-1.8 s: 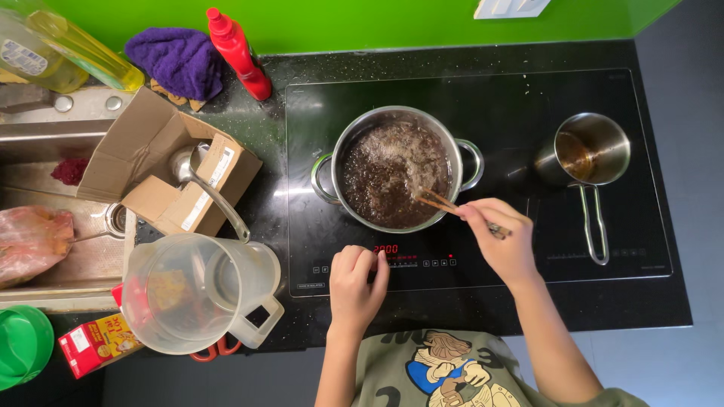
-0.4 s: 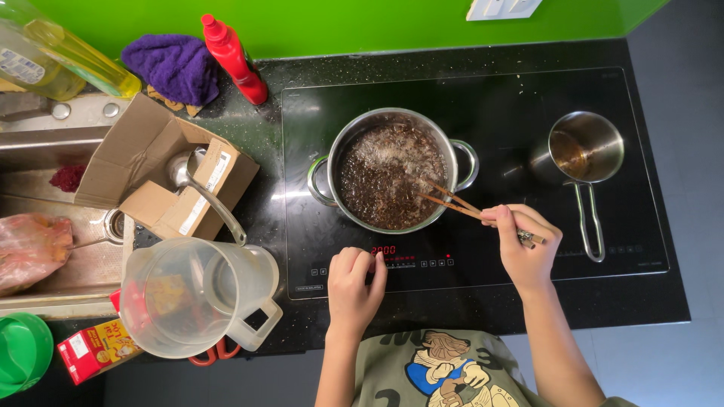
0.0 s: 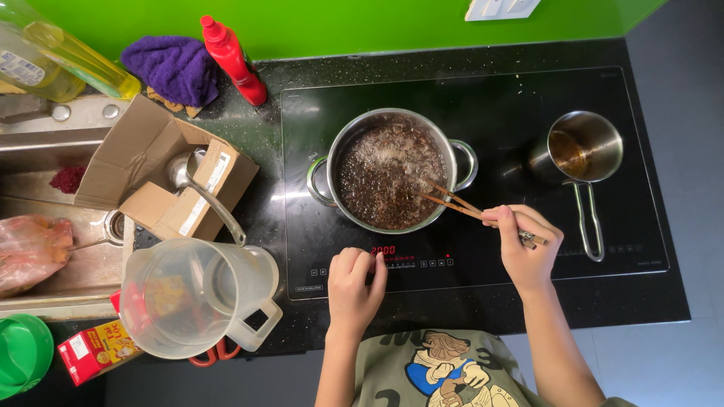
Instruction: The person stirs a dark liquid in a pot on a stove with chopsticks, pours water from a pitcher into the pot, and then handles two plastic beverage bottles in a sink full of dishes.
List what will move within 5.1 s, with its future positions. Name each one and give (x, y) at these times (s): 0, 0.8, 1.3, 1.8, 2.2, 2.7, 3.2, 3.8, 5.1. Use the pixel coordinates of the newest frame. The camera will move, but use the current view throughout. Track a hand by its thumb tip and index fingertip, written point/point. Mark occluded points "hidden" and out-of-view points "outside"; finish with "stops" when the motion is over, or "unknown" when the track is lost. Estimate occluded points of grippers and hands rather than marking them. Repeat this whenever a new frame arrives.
pair of wooden chopsticks: (480, 215) (481, 217) (481, 215) (481, 216) (482, 216) (487, 213) (485, 206) (418, 201) (463, 198)
right hand: (503, 206)/(488, 211) (506, 207)/(490, 212) (507, 208)/(490, 213) (507, 209)/(491, 214) (509, 209)/(492, 214) (519, 208)/(500, 212) (504, 209)/(497, 208) (423, 217)/(423, 202) (463, 209)/(463, 200)

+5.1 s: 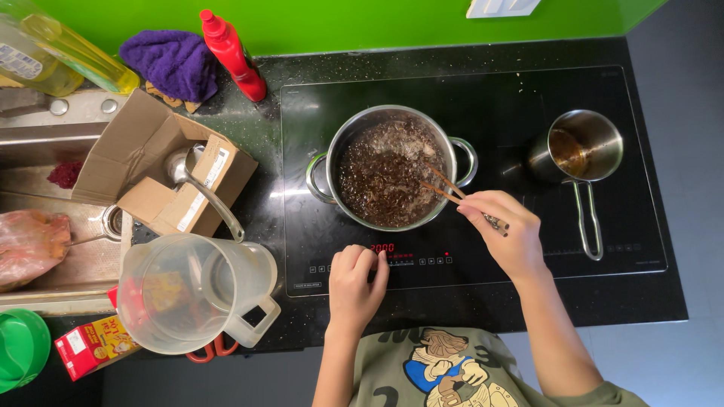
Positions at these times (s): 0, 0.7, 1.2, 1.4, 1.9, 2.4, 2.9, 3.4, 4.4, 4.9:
pair of wooden chopsticks: (464, 200) (473, 192) (436, 218) (474, 197) (455, 198) (436, 217) (435, 211) (435, 208) (433, 213) (460, 211)
right hand: (463, 211)/(464, 201) (478, 203)/(482, 193) (449, 223)/(447, 221) (491, 197)/(483, 196) (470, 197)/(458, 197) (447, 217)/(441, 216) (444, 218)/(440, 214) (440, 211)/(436, 205) (453, 222)/(447, 220) (494, 215)/(480, 216)

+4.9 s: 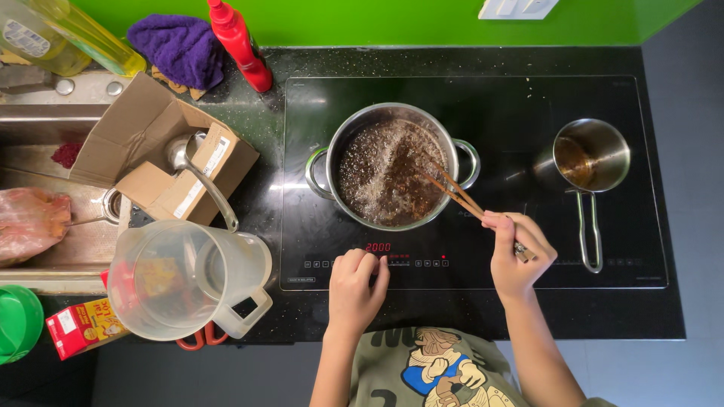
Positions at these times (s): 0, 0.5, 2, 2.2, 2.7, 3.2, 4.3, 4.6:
pair of wooden chopsticks: (477, 211) (477, 214) (443, 222) (436, 219) (451, 236) stops
left hand: (385, 259)/(376, 270) (385, 260)/(377, 271) (389, 261)/(381, 270) (389, 261)/(381, 271) (390, 266)/(381, 277) (393, 276)/(384, 287) (323, 322)/(310, 326) (305, 307)/(266, 305)
right hand: (505, 214)/(490, 215) (502, 216)/(489, 218) (440, 237)/(449, 219) (438, 244)/(445, 224) (474, 256)/(479, 241) (471, 277)/(465, 281) (369, 320)/(363, 308) (303, 322)/(292, 288)

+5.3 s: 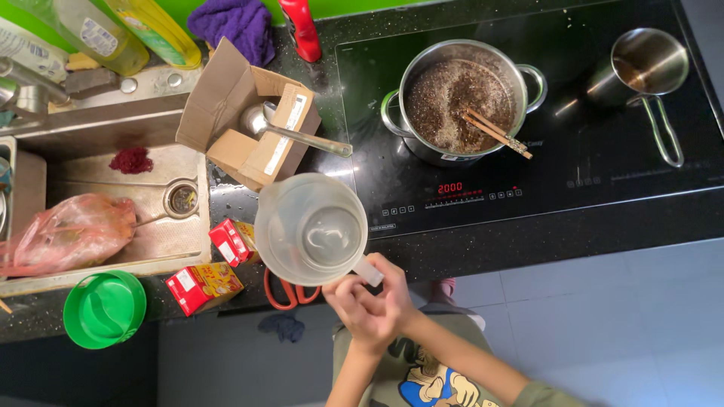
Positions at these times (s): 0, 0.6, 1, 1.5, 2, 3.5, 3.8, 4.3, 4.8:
clear plastic measuring pitcher: (313, 231) (397, 264) (487, 252) (506, 226) (517, 218) stops
left hand: (391, 291)/(361, 279) (372, 311)/(333, 297) (445, 277)/(419, 219) (443, 254)/(438, 224) (468, 258)/(459, 245) (476, 250)/(465, 248) stops
right hand: (353, 289)/(364, 278) (439, 268)/(439, 276) (503, 261)/(499, 266) (530, 243)/(522, 246) (522, 224)/(530, 245) (550, 230)/(527, 244) stops

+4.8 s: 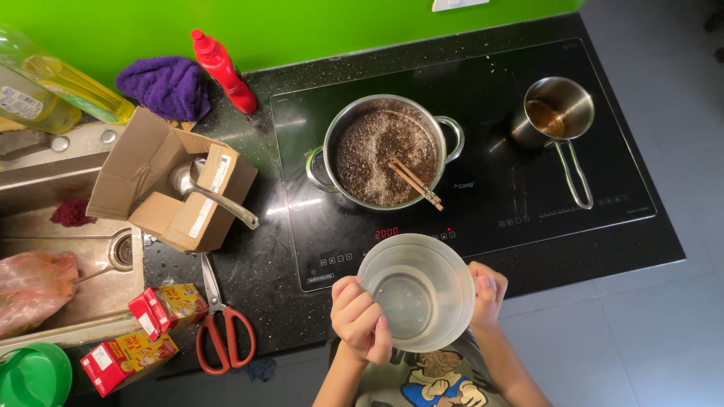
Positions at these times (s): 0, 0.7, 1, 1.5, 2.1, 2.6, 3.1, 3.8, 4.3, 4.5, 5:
clear plastic measuring pitcher: (414, 293) (413, 293) (413, 293) (409, 296) (411, 304) (425, 325) (406, 374) (402, 382) stops
left hand: (386, 321)/(375, 319) (386, 323)/(375, 319) (385, 323)/(376, 319) (385, 327)/(372, 323) (388, 335)/(374, 334) (401, 359)/(389, 343) (384, 401)/(370, 391) outside/(367, 392) stops
right hand: (481, 277)/(468, 291) (483, 278)/(465, 289) (482, 279)/(465, 290) (478, 278)/(461, 286) (460, 280)/(457, 266) (460, 288)/(463, 290) (456, 325)/(458, 317) (457, 333)/(458, 322) stops

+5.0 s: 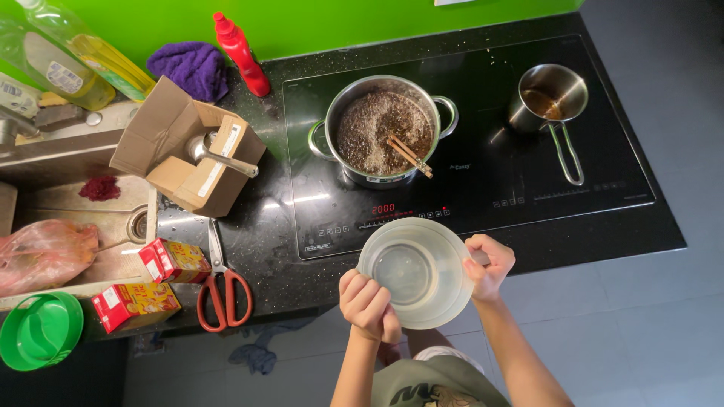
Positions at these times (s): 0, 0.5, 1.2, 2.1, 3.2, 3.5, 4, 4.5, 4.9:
pair of wooden chopsticks: (409, 156) (409, 156) (409, 156) (409, 156) (394, 135) (392, 139) (377, 159) (378, 176) (381, 175)
clear plastic measuring pitcher: (414, 272) (397, 273) (249, 261) (165, 177) (180, 134) stops
left hand: (396, 310)/(383, 297) (388, 314)/(374, 303) (229, 307)/(234, 296) (273, 254)/(257, 249) (361, 203)/(359, 188) (360, 193)/(358, 175) (368, 169)/(363, 140) (368, 172)/(367, 150) (371, 172)/(368, 151)
right hand: (467, 262)/(468, 255) (457, 265)/(448, 262) (339, 273)/(346, 286) (293, 230)/(290, 237) (396, 139)/(402, 125) (398, 138)/(401, 127) (370, 159)/(373, 148) (382, 173)/(375, 149) (376, 169)/(370, 156)

